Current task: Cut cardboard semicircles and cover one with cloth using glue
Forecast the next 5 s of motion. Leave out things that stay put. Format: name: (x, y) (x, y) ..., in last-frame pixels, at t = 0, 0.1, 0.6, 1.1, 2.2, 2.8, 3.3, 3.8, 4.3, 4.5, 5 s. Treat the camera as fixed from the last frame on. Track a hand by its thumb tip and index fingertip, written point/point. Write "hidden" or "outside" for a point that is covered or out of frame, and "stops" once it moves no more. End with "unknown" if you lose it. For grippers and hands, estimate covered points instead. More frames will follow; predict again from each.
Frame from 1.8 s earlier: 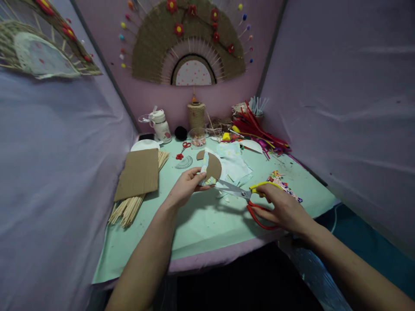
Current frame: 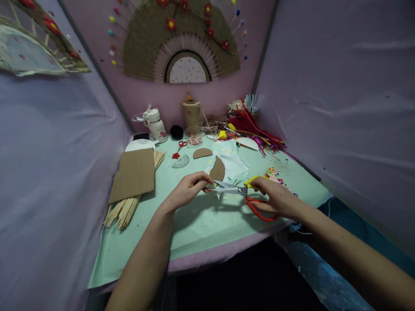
large scissors with red and yellow handles: (243, 191) (242, 190) (241, 188) (242, 191) (233, 170) (210, 169) (205, 168) (204, 166) (211, 174) stops
cardboard semicircle with pale cloth covering: (217, 172) (217, 172) (219, 176) (219, 179) (193, 150) (176, 158) (165, 159) (164, 160) (184, 164) (190, 166) (190, 168)
left hand: (207, 182)/(213, 185) (208, 182)/(213, 185) (208, 178)/(214, 169) (208, 178)/(213, 170) (189, 162)/(181, 149) (188, 163)/(184, 158) (174, 158)/(174, 153) (174, 158)/(170, 152) (195, 166)/(193, 157) (201, 170)/(200, 160) (201, 170)/(200, 159)
right hand: (251, 198)/(250, 190) (250, 197)/(249, 189) (250, 194)/(247, 188) (251, 196)/(249, 191) (238, 175)/(243, 174) (211, 172)/(216, 171) (203, 184)/(211, 173) (207, 177)/(213, 171) (213, 162)/(209, 158) (206, 159)/(204, 158) (206, 169)/(198, 165)

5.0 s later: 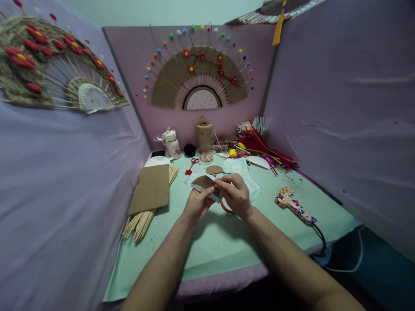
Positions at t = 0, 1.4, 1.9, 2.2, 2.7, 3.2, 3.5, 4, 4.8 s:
cardboard semicircle with pale cloth covering: (204, 184) (201, 182) (194, 180) (194, 180) (199, 180) (204, 180) (213, 184) (218, 187) (218, 188)
colorful patterned hot glue gun: (292, 205) (292, 205) (292, 205) (292, 205) (291, 200) (302, 191) (265, 202) (252, 202) hidden
left hand: (215, 187)/(213, 176) (209, 181)/(205, 176) (198, 180)/(196, 174) (197, 180)/(196, 173) (200, 181)/(200, 174) (207, 182)/(205, 177) (217, 186)/(215, 182) (222, 188)/(219, 184) (222, 188)/(221, 184)
right hand: (219, 186)/(212, 182) (216, 183)/(218, 186) (232, 180)/(230, 179) (262, 186)/(259, 181) (287, 202)/(292, 203) (284, 197)/(284, 202) (256, 210)/(258, 217) (246, 209)/(255, 223) unknown

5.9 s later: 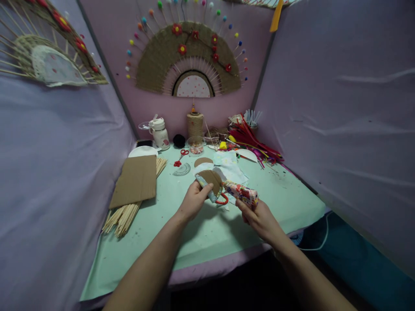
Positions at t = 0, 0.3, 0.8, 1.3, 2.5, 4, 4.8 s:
cardboard semicircle with pale cloth covering: (210, 181) (212, 183) (214, 186) (216, 187) (209, 180) (214, 185) (216, 187)
colorful patterned hot glue gun: (242, 194) (243, 194) (244, 194) (245, 194) (265, 196) stops
left hand: (216, 183)/(215, 181) (216, 184)/(217, 183) (218, 187)/(221, 183) (219, 190)/(224, 186) (210, 182)/(211, 178) (218, 186)/(219, 180) (222, 190)/(222, 185)
right hand: (235, 199)/(244, 213) (235, 199)/(243, 213) (237, 199)/(244, 213) (237, 198)/(244, 212) (249, 182)/(244, 182) (222, 178)/(222, 185) (221, 180)/(223, 185)

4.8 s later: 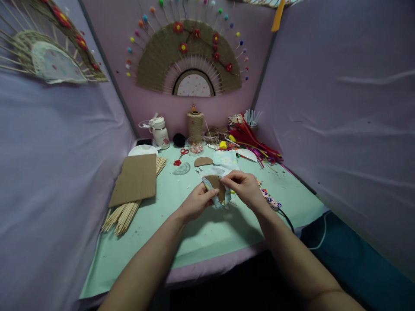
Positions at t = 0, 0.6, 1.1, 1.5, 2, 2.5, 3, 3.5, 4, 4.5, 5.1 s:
cardboard semicircle with pale cloth covering: (216, 186) (216, 186) (214, 184) (212, 183) (208, 182) (210, 182) (208, 182) (207, 182) (202, 178) stops
left hand: (221, 189)/(221, 185) (221, 188)/(222, 185) (219, 185)/(219, 180) (218, 183)/(216, 178) (215, 184)/(212, 184) unknown
right hand: (220, 179)/(223, 184) (219, 178)/(221, 182) (219, 175)/(219, 179) (219, 176)/(219, 174) (214, 175)/(214, 178) (216, 176)/(217, 178) (215, 177)/(215, 179) (216, 177)/(216, 179) (211, 175)/(211, 175) (209, 175)/(209, 177) (213, 174)/(209, 174)

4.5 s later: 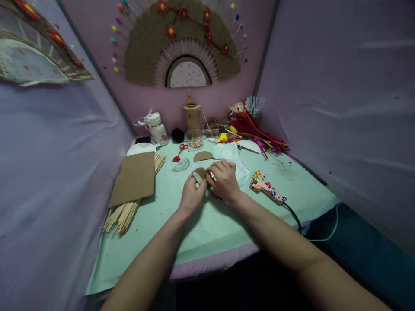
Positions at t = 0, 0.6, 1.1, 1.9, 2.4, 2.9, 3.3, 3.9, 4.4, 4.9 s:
left hand: (205, 179)/(206, 178) (207, 176)/(204, 173) (209, 177)/(206, 172) (209, 176)/(205, 170) (207, 174)/(204, 168) (203, 172)/(200, 168) (201, 171)/(198, 169) (205, 173)/(201, 171) (212, 178)/(208, 175) (212, 179)/(209, 177)
right hand: (206, 171)/(207, 173) (210, 169)/(207, 170) (211, 167)/(209, 172) (211, 168)/(210, 173) (216, 163)/(208, 173) (214, 165)/(207, 172) (209, 170)/(209, 175) (210, 170)/(211, 174) stops

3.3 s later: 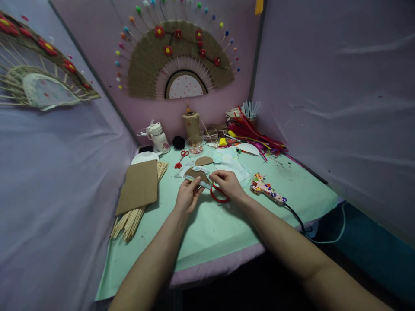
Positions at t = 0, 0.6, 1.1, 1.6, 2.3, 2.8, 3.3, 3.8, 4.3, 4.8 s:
cardboard semicircle with pale cloth covering: (198, 177) (201, 179) (206, 183) (207, 183) (197, 176) (197, 176) (198, 177) (201, 173) (207, 187) (205, 182)
left hand: (201, 177)/(198, 174) (205, 178)/(202, 176) (212, 182)/(208, 180) (212, 184)/(210, 181) (202, 176)/(200, 174) (201, 176)/(198, 172) (201, 176)/(198, 173) (202, 176)/(202, 181) (207, 182)/(207, 181) (206, 184)/(208, 176)
right hand: (209, 175)/(209, 179) (210, 174)/(211, 179) (211, 172)/(211, 176) (211, 172)/(211, 179) (210, 176)/(212, 184) (213, 169)/(212, 181) (210, 174)/(211, 181) (213, 178)/(211, 175) (217, 181)/(208, 178) (208, 178)/(211, 181)

